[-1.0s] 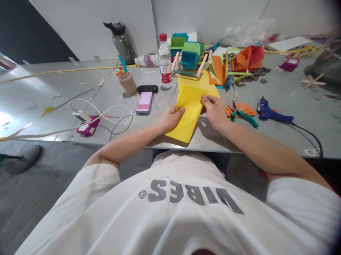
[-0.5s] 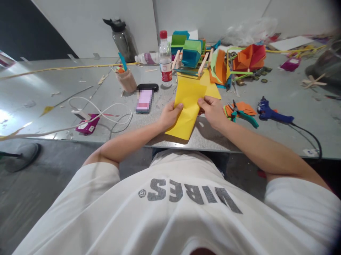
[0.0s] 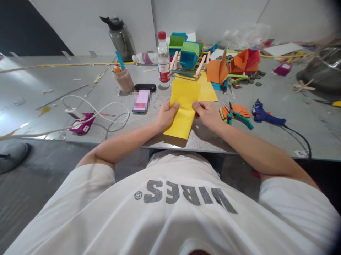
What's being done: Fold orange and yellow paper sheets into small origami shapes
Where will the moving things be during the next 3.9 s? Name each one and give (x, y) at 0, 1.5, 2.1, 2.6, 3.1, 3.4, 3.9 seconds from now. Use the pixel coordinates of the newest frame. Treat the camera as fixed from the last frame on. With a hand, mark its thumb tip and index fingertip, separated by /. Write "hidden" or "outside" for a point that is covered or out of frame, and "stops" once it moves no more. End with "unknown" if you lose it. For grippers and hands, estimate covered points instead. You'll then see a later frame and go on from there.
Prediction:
folded yellow paper: (183, 108) (176, 101) (179, 101) (177, 97) (177, 98) (186, 94) (187, 113)
left hand: (182, 101)/(183, 103) (172, 94)/(173, 97) (174, 97)/(175, 97) (173, 94)/(172, 96) (174, 93)/(171, 89) (180, 114)/(181, 97) (184, 103)/(183, 103)
right hand: (186, 100)/(193, 113) (178, 115)/(182, 114) (177, 114)/(187, 114) (177, 115)/(184, 112) (181, 109)/(188, 99) (191, 105)/(195, 100) (205, 102)/(198, 95)

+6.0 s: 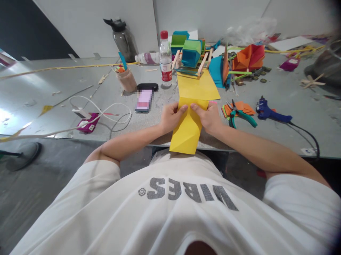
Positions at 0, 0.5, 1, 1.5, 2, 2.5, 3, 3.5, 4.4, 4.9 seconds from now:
folded yellow paper: (189, 123) (188, 124) (188, 124) (186, 122) (187, 122) (189, 120) (185, 116) (182, 112) (184, 103) (178, 97)
left hand: (191, 104)/(184, 113) (188, 103)/(181, 113) (186, 100)/(180, 112) (183, 96)/(174, 109) (185, 97)/(174, 111) (183, 95)/(177, 107) (178, 91)/(175, 102) (174, 87)/(173, 98) (179, 97)/(179, 100) (174, 90)/(173, 96)
right hand: (187, 103)/(191, 106) (186, 104)/(189, 107) (189, 101)/(194, 108) (195, 96)/(198, 106) (199, 91)/(201, 106) (196, 94)/(203, 109) (189, 98)/(200, 111) (187, 102)/(196, 112) (188, 98)/(198, 110) (186, 104)/(194, 111)

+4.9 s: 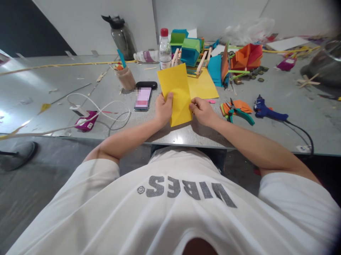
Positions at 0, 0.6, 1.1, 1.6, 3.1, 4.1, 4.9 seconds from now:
folded yellow paper: (177, 96) (172, 91) (184, 102) (187, 105) (188, 112) (186, 99) (189, 107)
left hand: (173, 88)/(172, 94) (166, 82)/(166, 89) (181, 95)/(180, 98) (187, 99)/(184, 103) (177, 100)/(179, 103) (184, 101)/(177, 91) (184, 117)/(189, 100)
right hand: (185, 103)/(193, 109) (185, 101)/(194, 113) (180, 108)/(187, 108) (187, 98)/(193, 103) (198, 98)/(195, 99) (188, 100)/(196, 99) (192, 102)/(193, 100)

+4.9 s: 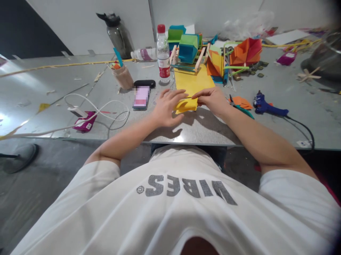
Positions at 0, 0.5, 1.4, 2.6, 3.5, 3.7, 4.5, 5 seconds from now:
folded yellow paper: (187, 105) (183, 101) (184, 112) (188, 108) (190, 112) (190, 112) (191, 109) (186, 110)
left hand: (183, 115)/(187, 97) (185, 107)/(189, 100) (184, 111)/(188, 106) (185, 104)/(183, 100) (187, 105)/(185, 103) (186, 105)/(186, 102) (183, 109)/(182, 106) (181, 107)/(181, 104)
right hand: (190, 100)/(192, 98) (192, 97)/(192, 93) (185, 108)/(189, 107) (188, 104)/(191, 105) (188, 104)/(189, 103) (189, 103)/(189, 102) (190, 112)/(187, 102) (185, 113)/(184, 92)

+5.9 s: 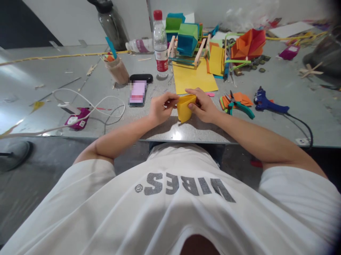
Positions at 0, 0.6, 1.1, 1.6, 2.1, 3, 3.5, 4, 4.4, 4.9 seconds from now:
folded yellow paper: (185, 108) (184, 107) (185, 107) (187, 107) (187, 106) (185, 104) (180, 92) (181, 95) (180, 94) (181, 99)
left hand: (176, 101)/(178, 99) (177, 101)/(178, 99) (177, 102)/(179, 98) (180, 104)/(180, 101) (182, 108)/(181, 103) (180, 100)/(179, 101) (171, 82)/(167, 89) (174, 85)/(168, 89) (179, 94)/(170, 86) (175, 102)/(172, 87)
right hand: (188, 109)/(182, 92) (191, 100)/(182, 100) (190, 99)/(186, 101) (190, 99)/(188, 102) (191, 99)/(191, 101) (188, 105)/(190, 97) (186, 114)/(187, 88) (185, 111)/(185, 100) (185, 112)/(184, 104) (189, 113)/(182, 112)

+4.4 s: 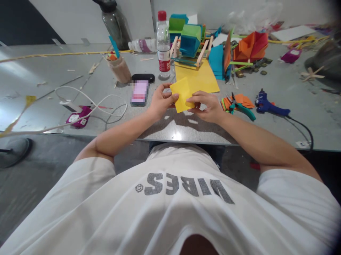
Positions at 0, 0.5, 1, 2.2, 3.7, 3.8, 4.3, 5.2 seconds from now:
folded yellow paper: (182, 95) (183, 99) (188, 107) (186, 107) (187, 108) (187, 108) (187, 109) (187, 113)
left hand: (180, 95)/(172, 87) (177, 102)/(174, 87) (180, 111)/(184, 102) (177, 104)/(184, 104) (181, 107)/(183, 107) (181, 107)/(183, 106) (182, 108)/(183, 108) (184, 110)/(184, 108)
right hand: (186, 112)/(185, 105) (190, 113)/(184, 113) (194, 111)/(195, 97) (191, 107)/(187, 105) (191, 110)/(187, 103) (191, 109)/(187, 103) (191, 108)/(187, 103) (194, 106)/(192, 108)

